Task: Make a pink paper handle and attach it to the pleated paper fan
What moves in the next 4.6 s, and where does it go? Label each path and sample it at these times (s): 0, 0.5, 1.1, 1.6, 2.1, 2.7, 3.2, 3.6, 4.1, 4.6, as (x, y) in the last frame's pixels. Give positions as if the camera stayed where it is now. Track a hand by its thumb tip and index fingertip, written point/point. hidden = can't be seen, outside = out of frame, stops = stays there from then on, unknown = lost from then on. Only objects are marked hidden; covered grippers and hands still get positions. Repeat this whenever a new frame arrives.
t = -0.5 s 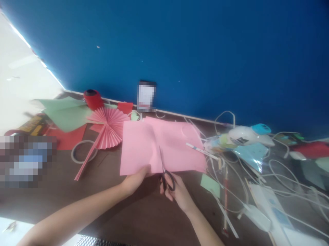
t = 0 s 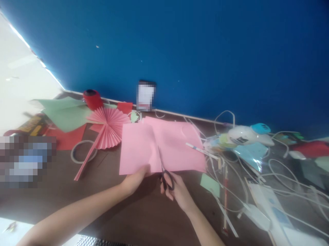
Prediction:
black-handled scissors: (164, 173) (165, 173) (168, 172) (169, 172) (172, 173) stops
right hand: (164, 172)/(162, 180) (165, 171)/(163, 180) (168, 170)/(167, 179) (169, 174)/(165, 181) (174, 173)/(172, 181) (172, 175)/(169, 179) (170, 173)/(170, 182) (169, 173)/(168, 181) (168, 173)/(170, 182) (173, 175)/(168, 178)

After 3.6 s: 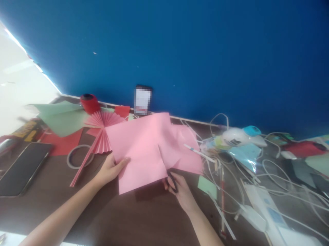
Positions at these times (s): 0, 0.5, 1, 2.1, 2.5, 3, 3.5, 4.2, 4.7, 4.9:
creased pink paper sheet: (157, 146) (157, 147) (160, 149) (159, 149) (158, 149) (162, 152) stops
left hand: (128, 158)/(129, 155) (129, 158)/(129, 157) (130, 161)/(126, 164) (129, 161)/(126, 163) (129, 161)/(125, 164) (130, 163)/(128, 165) (130, 163)/(128, 165) (130, 163)/(129, 164) stops
right hand: (166, 176)/(166, 184) (165, 177)/(168, 186) (170, 178)/(166, 182) (167, 178)/(165, 185) (166, 177)/(167, 186) (170, 179)/(165, 175) (169, 179)/(164, 178) (167, 177)/(164, 180) (167, 176)/(166, 184) (168, 176)/(167, 185)

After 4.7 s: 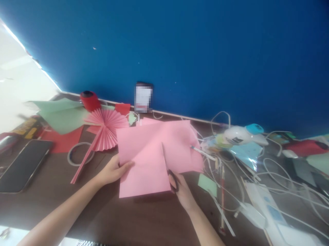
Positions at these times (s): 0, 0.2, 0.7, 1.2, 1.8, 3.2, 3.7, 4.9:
right hand: (167, 174)/(167, 182) (168, 174)/(168, 183) (168, 173)/(165, 178) (168, 175)/(165, 179) (171, 174)/(165, 177) (167, 172)/(161, 173) (168, 172)/(160, 174) (167, 172)/(165, 179)

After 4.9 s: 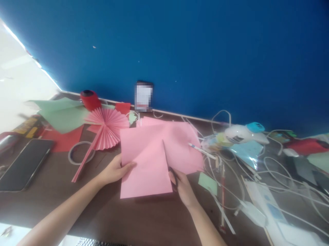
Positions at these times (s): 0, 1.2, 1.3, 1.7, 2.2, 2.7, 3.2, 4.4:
right hand: (167, 171)/(166, 178) (167, 171)/(161, 171) (167, 171)/(160, 170) (167, 171)/(161, 171) (169, 170)/(170, 180) (169, 170)/(164, 171) (171, 172)/(166, 167) (166, 174)/(171, 182)

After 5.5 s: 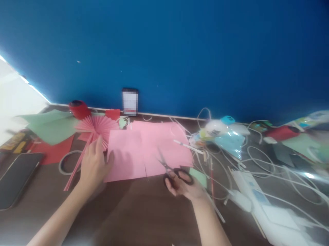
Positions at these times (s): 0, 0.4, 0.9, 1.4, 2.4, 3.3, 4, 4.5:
black-handled scissors: (170, 171) (157, 183) (156, 182) (154, 181) (153, 181) (151, 186) (147, 173) (144, 179)
left hand: (113, 153)/(106, 139) (148, 172)/(149, 160) (146, 172)/(148, 161) (146, 172)/(146, 164) (146, 172)/(146, 162) (143, 175)/(141, 161) (111, 134)/(112, 130) (150, 132)/(150, 124)
right hand: (179, 172)/(171, 178) (166, 185)/(159, 189) (164, 183)/(156, 185) (162, 183)/(156, 188) (161, 183)/(156, 185) (155, 186)/(153, 200) (154, 182)/(155, 171) (151, 188)/(151, 177)

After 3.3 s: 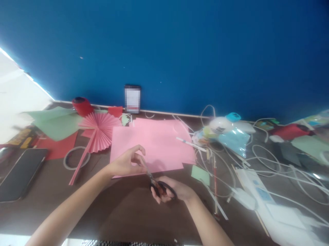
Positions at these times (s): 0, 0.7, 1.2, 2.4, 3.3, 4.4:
black-handled scissors: (154, 182) (150, 169) (147, 176) (156, 171) stops
creased pink paper sheet: (147, 148) (147, 148) (148, 149) (134, 128) (147, 132) (146, 139)
left hand: (146, 172)/(144, 157) (114, 131)/(115, 127) (152, 129)/(152, 121) (133, 147)/(133, 142) (139, 159)/(143, 163) (141, 158)/(148, 162)
right hand: (158, 182)/(155, 196) (156, 178)/(157, 168) (154, 184)/(154, 173) (157, 172)/(155, 182) (157, 173)/(153, 179) (159, 173)/(154, 179)

